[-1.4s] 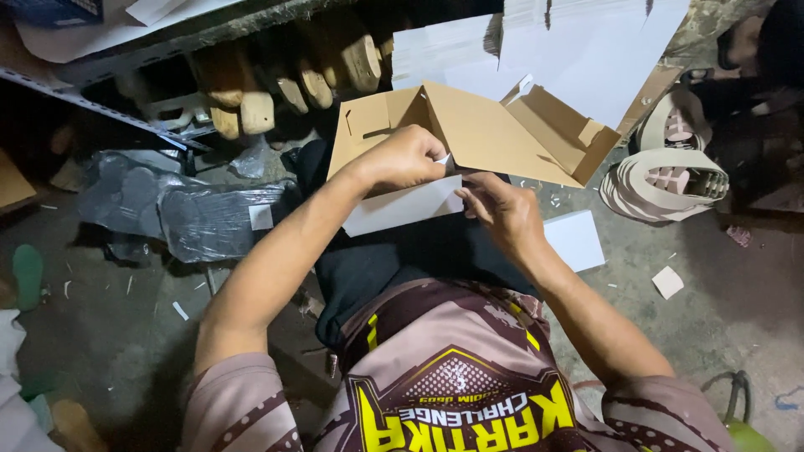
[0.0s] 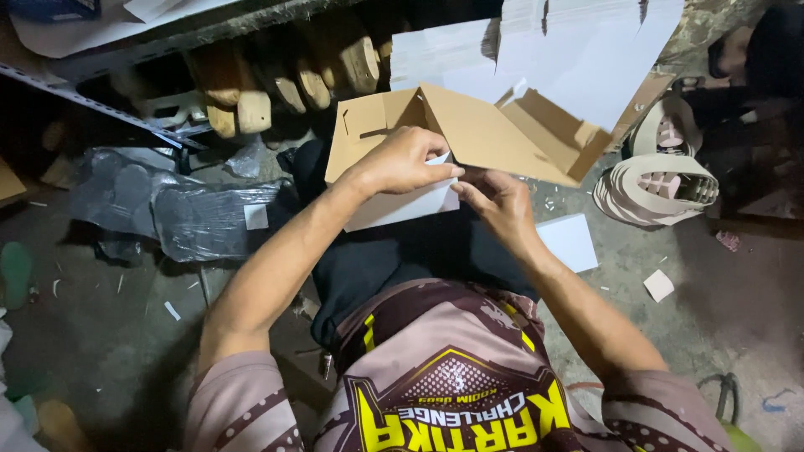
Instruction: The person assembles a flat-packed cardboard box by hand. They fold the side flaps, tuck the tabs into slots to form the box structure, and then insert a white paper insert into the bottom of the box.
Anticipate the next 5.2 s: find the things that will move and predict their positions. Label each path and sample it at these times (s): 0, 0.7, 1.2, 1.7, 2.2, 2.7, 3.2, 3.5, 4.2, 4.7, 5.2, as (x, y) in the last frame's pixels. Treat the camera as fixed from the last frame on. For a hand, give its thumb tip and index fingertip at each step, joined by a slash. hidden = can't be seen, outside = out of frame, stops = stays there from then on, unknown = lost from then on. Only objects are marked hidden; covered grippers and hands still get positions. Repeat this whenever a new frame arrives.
white and brown cardboard box: (421, 144) (419, 144) (406, 146) (393, 148) (399, 148) (397, 148) (396, 150) (398, 146) (416, 143) stops
left hand: (453, 172)/(444, 168) (451, 173)/(449, 170) (461, 167)/(445, 150) (357, 236)/(321, 212) (377, 221)/(335, 200) (350, 218)/(337, 199) (345, 210)/(343, 204) (339, 202)/(325, 186) (352, 222)/(302, 170) (349, 201)/(331, 168) (350, 200)/(310, 161)
right hand: (457, 187)/(457, 177) (464, 183)/(461, 179) (413, 143)/(403, 127) (346, 201)/(352, 189) (358, 199)/(356, 182) (350, 185)/(357, 179) (336, 191)/(353, 195) (338, 183)/(357, 192) (488, 237)/(487, 200) (456, 185)/(450, 195) (469, 190)/(469, 191)

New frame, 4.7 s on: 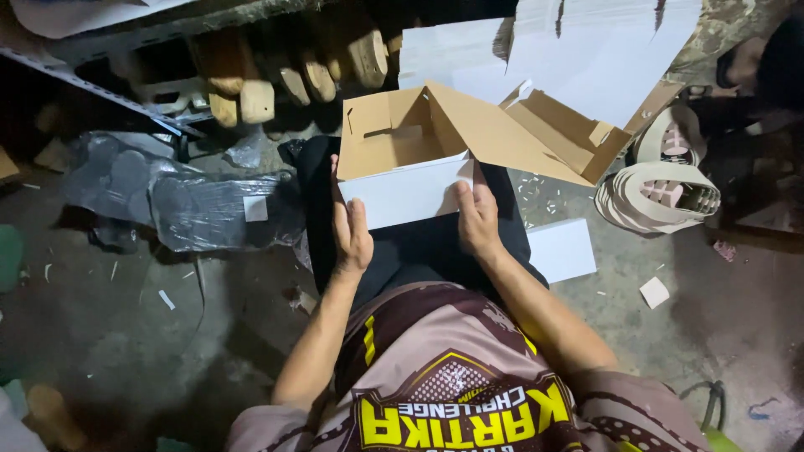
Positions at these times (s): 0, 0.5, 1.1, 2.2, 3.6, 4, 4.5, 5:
white and brown cardboard box: (423, 144) (423, 144) (423, 143) (389, 167) (388, 173) stops
left hand: (357, 198)/(339, 163) (359, 197)/(319, 156) (358, 87)/(342, 91) (329, 257)/(310, 243) (449, 248)/(459, 241) (475, 241)/(485, 236) stops
right hand: (465, 184)/(457, 194) (479, 191)/(479, 192) (391, 192)/(394, 183) (514, 193)/(511, 189) (507, 219)/(507, 221) (513, 204)/(518, 208) (490, 123)/(497, 125) (491, 122)/(491, 126)

